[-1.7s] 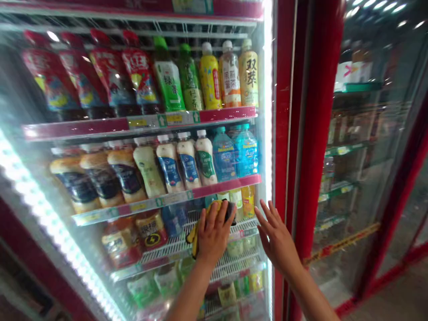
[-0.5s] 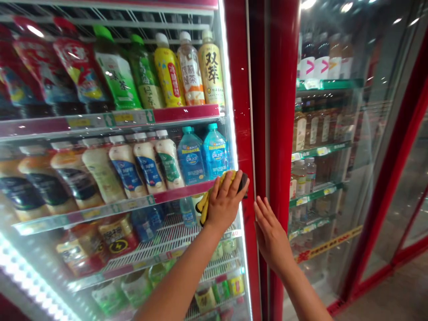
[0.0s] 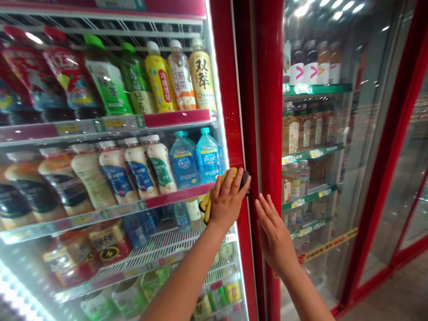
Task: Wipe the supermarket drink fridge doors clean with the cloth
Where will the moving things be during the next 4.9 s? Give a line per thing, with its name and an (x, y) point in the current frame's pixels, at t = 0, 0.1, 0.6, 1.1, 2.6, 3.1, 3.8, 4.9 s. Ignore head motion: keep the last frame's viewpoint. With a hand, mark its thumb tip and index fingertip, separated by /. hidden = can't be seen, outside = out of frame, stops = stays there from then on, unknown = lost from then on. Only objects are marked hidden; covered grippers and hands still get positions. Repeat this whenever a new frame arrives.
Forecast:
yellow and dark grey cloth: (224, 192) (223, 192) (214, 189) (207, 196) (142, 204) (104, 204) (108, 231) (40, 241)
left hand: (240, 194)/(251, 180) (239, 194)/(249, 180) (231, 187)/(239, 169) (223, 190)/(231, 172) (167, 200)/(160, 180) (133, 202)/(117, 180) (138, 222)/(133, 206) (79, 232)/(70, 211)
right hand: (265, 223)/(258, 202) (264, 220)/(258, 200) (261, 212)/(257, 191) (259, 213)/(254, 192) (223, 187)/(218, 170) (197, 192)/(186, 175) (168, 202)/(144, 192) (102, 231)/(54, 228)

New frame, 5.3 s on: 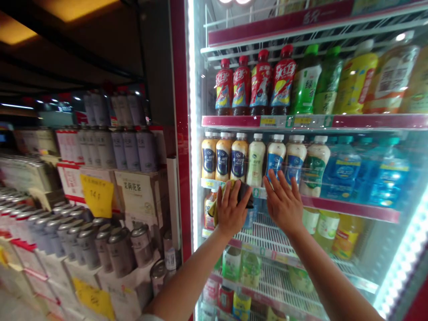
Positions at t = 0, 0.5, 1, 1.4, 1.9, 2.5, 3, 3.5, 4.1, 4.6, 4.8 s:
yellow and dark grey cloth: (230, 201) (239, 189) (209, 194) (191, 190) (190, 182) (200, 163) (215, 164) (229, 172) (282, 177) (272, 187) (273, 178)
left hand: (245, 204)/(251, 188) (252, 193)/(263, 178) (222, 197)/(226, 180) (199, 187)/(194, 172) (198, 180)/(193, 165) (211, 165)/(206, 148) (227, 169)/(225, 149) (242, 178)/(244, 159) (277, 189)/(271, 161) (251, 178)/(255, 160) (251, 178)/(255, 160)
right hand: (268, 195)/(265, 179) (270, 196)/(265, 178) (268, 196)/(264, 180) (267, 196)/(263, 182) (268, 196)/(262, 182) (267, 195)/(262, 181) (270, 193)/(262, 177) (278, 193)/(275, 177) (279, 195)/(287, 178) (263, 191)/(261, 173) (266, 180)/(259, 162)

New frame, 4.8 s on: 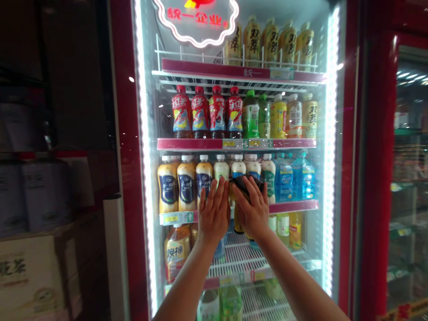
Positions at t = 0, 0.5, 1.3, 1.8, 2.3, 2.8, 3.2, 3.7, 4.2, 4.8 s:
yellow and dark grey cloth: (247, 198) (249, 198) (276, 207) (271, 195) (288, 207) (301, 204) (318, 185) (324, 192) (333, 191) (348, 210)
right hand: (240, 201)/(233, 185) (242, 202)/(234, 189) (268, 203)/(266, 189) (260, 195)/(256, 180) (279, 203)/(274, 189) (291, 202)/(286, 189) (310, 183)/(307, 169) (317, 191)/(313, 178) (325, 190)/(322, 178) (340, 205)/(347, 188)

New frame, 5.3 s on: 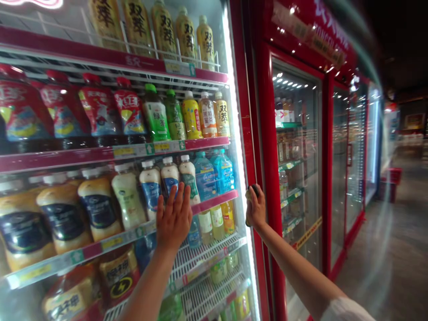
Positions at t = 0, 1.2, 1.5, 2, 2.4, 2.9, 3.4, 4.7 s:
yellow and dark grey cloth: (253, 202) (245, 160) (229, 177) (217, 182) (210, 170) (207, 170) (211, 162) (148, 214)
left hand: (189, 206)/(190, 189) (188, 206)/(190, 189) (189, 207)/(190, 190) (188, 208)/(189, 191) (188, 210)/(189, 192) (188, 211)/(188, 193) (165, 209)/(163, 188) (114, 228)/(97, 208)
right hand: (249, 197)/(249, 185) (240, 158)/(238, 146) (225, 180)/(217, 171) (212, 187)/(203, 182) (202, 170)/(194, 161) (199, 167)/(190, 158) (206, 162)/(202, 145) (138, 224)/(117, 216)

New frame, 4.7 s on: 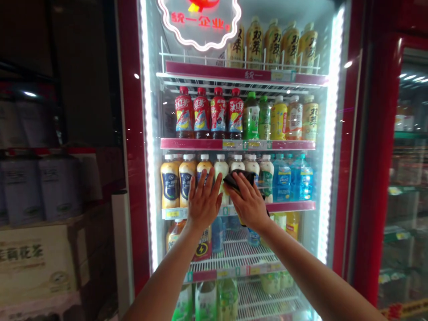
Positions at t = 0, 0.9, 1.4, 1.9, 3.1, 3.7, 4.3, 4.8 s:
yellow and dark grey cloth: (243, 190) (262, 190) (250, 189) (222, 191) (158, 180) (150, 189) (142, 150) (152, 143)
right hand: (235, 196)/(224, 185) (255, 196)/(245, 188) (241, 193)/(232, 181) (213, 195)/(201, 183) (152, 187)/(136, 186) (143, 197)/(131, 205) (138, 157)/(123, 153) (151, 151)/(134, 142)

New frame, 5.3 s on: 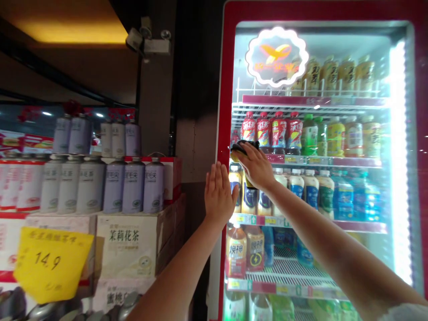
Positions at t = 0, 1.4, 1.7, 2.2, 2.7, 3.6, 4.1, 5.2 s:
yellow and dark grey cloth: (245, 158) (256, 179) (285, 159) (287, 168) (313, 173) (354, 165) (347, 163) (377, 176)
left hand: (237, 185)/(224, 164) (235, 185)/(235, 165) (244, 188)/(248, 168) (270, 190)/(276, 169) (282, 189)/(283, 169) (296, 191)/(312, 174) (310, 187)/(325, 172) (345, 185)/(360, 167)
right hand: (242, 164)/(232, 154) (250, 185)/(242, 173) (277, 158)/(273, 144) (280, 170)/(272, 159) (304, 176)/(298, 162) (344, 162)/(342, 148) (334, 160)/(328, 148) (366, 176)/(356, 164)

